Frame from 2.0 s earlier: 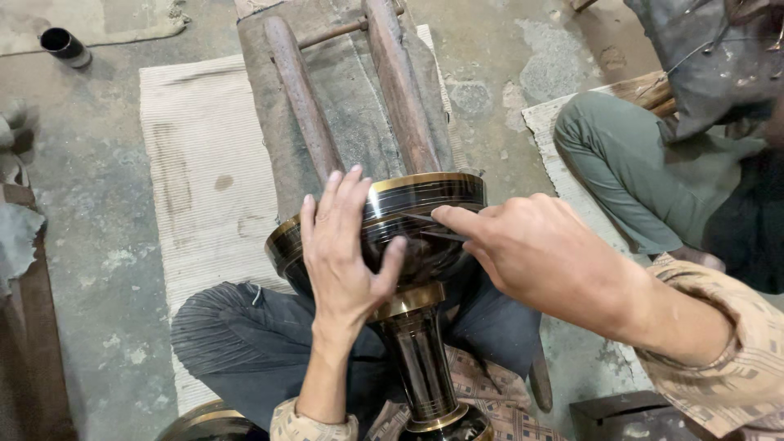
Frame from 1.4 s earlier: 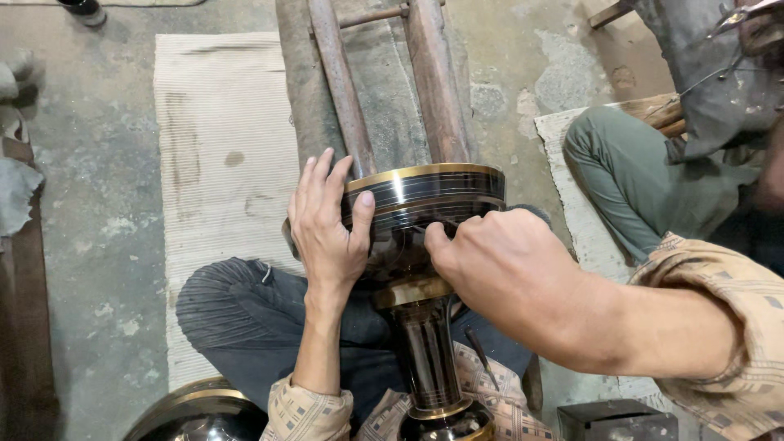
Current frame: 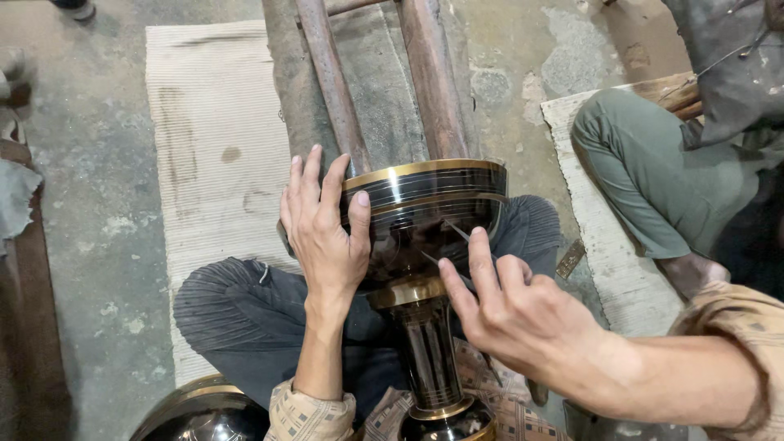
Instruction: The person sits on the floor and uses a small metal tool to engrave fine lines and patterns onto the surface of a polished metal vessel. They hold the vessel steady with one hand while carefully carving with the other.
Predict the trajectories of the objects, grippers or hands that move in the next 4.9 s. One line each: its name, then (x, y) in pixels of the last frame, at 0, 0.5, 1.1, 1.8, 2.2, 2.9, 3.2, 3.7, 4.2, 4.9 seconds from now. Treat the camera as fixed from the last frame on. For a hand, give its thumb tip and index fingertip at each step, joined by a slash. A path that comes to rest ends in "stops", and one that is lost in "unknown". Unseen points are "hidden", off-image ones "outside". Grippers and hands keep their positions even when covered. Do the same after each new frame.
metal divider compass: (459, 255) (463, 256) (450, 226) (481, 221) (499, 217) (502, 175) (493, 176) (522, 198) (488, 208) (498, 220)
left hand: (363, 192)/(343, 157) (361, 194)/(341, 158) (369, 196)/(347, 156) (367, 197)/(347, 157) (370, 200)/(347, 161) (324, 212)/(315, 183) (297, 218)/(294, 187) (346, 206)/(323, 171) (338, 214)/(313, 193) (428, 242)/(378, 180)
right hand: (496, 290)/(442, 252) (468, 284)/(469, 228) (505, 258)/(460, 214) (472, 224)/(475, 215) (517, 254)/(480, 199) (476, 202)/(492, 177) (460, 201)/(476, 162) (500, 224)/(500, 192) (486, 238)/(486, 184) (501, 252)/(497, 198)

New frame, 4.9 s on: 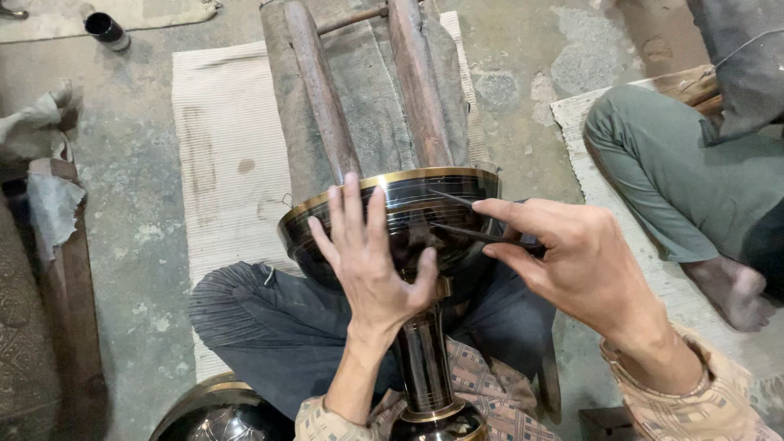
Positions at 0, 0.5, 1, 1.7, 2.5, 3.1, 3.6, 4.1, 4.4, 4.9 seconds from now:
black and gold brass vessel: (404, 263) (407, 260) (404, 259) (390, 262) (386, 263) (388, 261) (391, 261) stops
metal divider compass: (483, 223) (481, 225) (476, 225) (434, 231) (417, 241) (432, 250) (436, 255) (439, 219) (466, 206) (502, 189)
left hand: (426, 246)/(369, 188) (439, 232)/(367, 178) (439, 233)/(369, 178) (348, 198)/(325, 165) (349, 198)/(330, 166) (345, 197)/(327, 167) (345, 198)/(327, 167) (341, 197)/(325, 168) (341, 198)/(326, 169) (343, 199)/(321, 179)
right hand: (488, 255)/(480, 201) (489, 258)/(473, 204) (487, 255)/(468, 206) (447, 263)/(417, 224) (436, 284)/(411, 238) (430, 294)/(437, 243) (483, 288)/(445, 236) (477, 240)/(456, 221) (461, 227)/(461, 217) (469, 228)/(447, 215)

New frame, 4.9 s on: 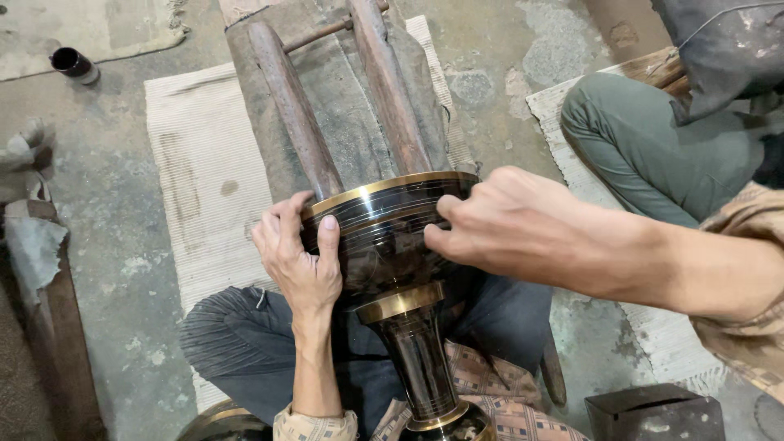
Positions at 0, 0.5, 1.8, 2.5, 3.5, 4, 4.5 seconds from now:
metal divider compass: (491, 190) (515, 174) (469, 229) (467, 234) (426, 240) (407, 243) (419, 254)
left hand: (333, 215)/(308, 197) (317, 226)/(300, 224) (421, 253)/(353, 184) (434, 243)/(356, 186) (366, 220)/(356, 184) (371, 216)/(358, 180) (369, 215)/(356, 182)
right hand: (462, 234)/(440, 223) (491, 206)/(491, 174) (471, 258)/(462, 206) (476, 263)/(455, 212) (443, 261)/(441, 250) (428, 271)/(429, 258) (449, 287)/(429, 255)

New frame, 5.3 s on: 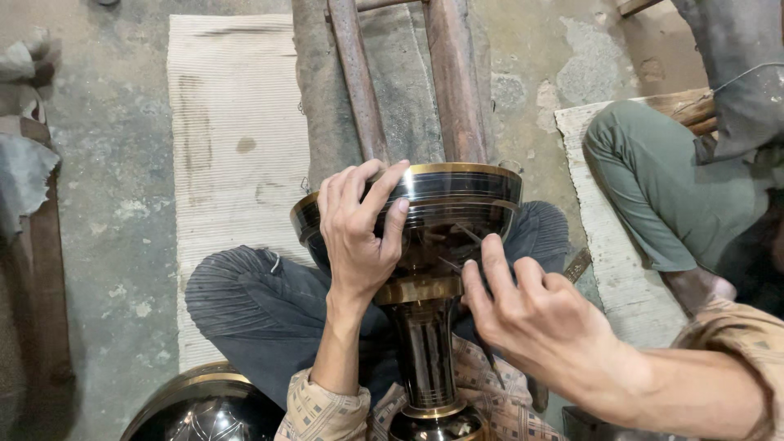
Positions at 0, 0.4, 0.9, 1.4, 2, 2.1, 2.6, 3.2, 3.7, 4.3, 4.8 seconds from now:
metal divider compass: (467, 252) (463, 256) (466, 250) hidden hidden hidden (534, 201) (520, 193) (469, 189) (513, 238) (519, 237)
left hand: (404, 200)/(401, 165) (403, 202)/(398, 167) (405, 200)/(396, 167) (400, 202)/(394, 168) (399, 202)/(391, 168) (401, 203)/(392, 169) (402, 203)/(393, 168) (384, 206)/(371, 174) (318, 218)/(300, 186) (465, 243)/(404, 164) (467, 239)/(400, 167)
right hand: (498, 300)/(469, 255) (467, 291)/(481, 236) (516, 284)/(477, 230) (501, 244)/(490, 226) (493, 234)/(502, 228) (491, 231)/(493, 223) (505, 225)/(520, 199) (487, 213)/(511, 191) (455, 208)/(472, 170) (512, 267)/(520, 212) (519, 263)/(521, 217)

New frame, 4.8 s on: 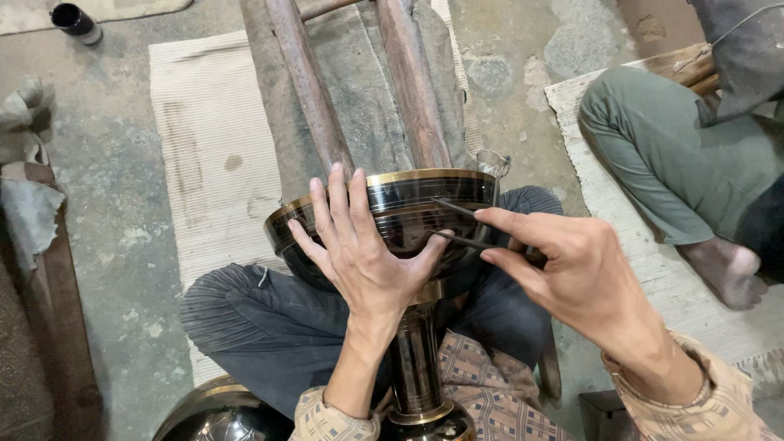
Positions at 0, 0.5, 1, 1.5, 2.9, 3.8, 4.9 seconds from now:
black and gold brass vessel: (399, 263) (397, 263) (392, 265) (379, 267) (383, 267) (388, 260) (389, 260)
metal divider compass: (484, 230) (479, 230) (448, 228) (423, 241) (427, 254) (437, 247) hidden
left hand: (443, 235)/(357, 172) (442, 235)/(354, 174) (427, 245)/(349, 174) (351, 242)/(316, 180) stops
right hand: (487, 258)/(482, 210) (485, 259)/(476, 213) (479, 257)/(458, 209) (447, 279)/(416, 234) (466, 303)/(423, 257) (495, 285)/(446, 230) (472, 225)/(454, 212)

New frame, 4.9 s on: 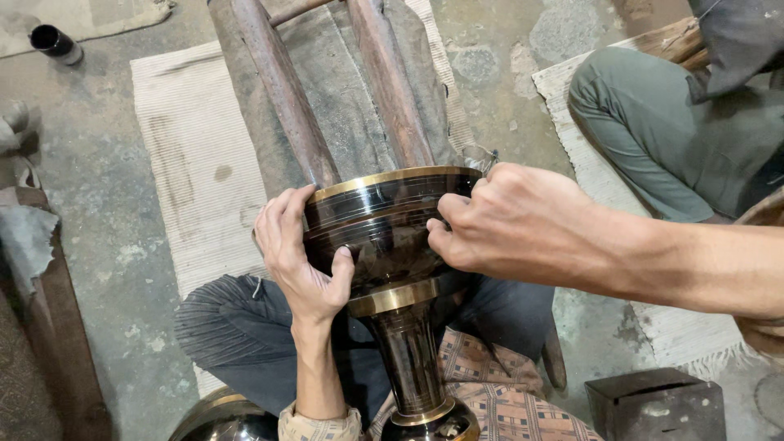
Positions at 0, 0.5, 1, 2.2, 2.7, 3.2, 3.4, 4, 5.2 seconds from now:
black and gold brass vessel: (387, 266) (388, 268) (389, 265) (403, 266) (401, 266) (399, 267) (398, 267) (397, 265) (372, 273)
metal divider compass: hidden hidden (508, 181) (502, 201) (492, 228) (485, 229) (484, 229) (475, 227) (416, 245)
left hand: (349, 248)/(310, 190) (349, 248)/(309, 192) (351, 246)/(306, 188) (378, 254)/(309, 201) (447, 232)/(366, 178) (447, 232)/(367, 182) (446, 233)/(366, 183) (443, 232)/(367, 181) (359, 216)/(318, 182)
right hand: (470, 226)/(450, 214) (472, 231)/(446, 218) (482, 206)/(500, 193) (487, 222)/(486, 184) (501, 252)/(496, 210) (501, 255)/(493, 215) (500, 255)/(493, 216) (496, 256)/(485, 214) (448, 294)/(414, 239)

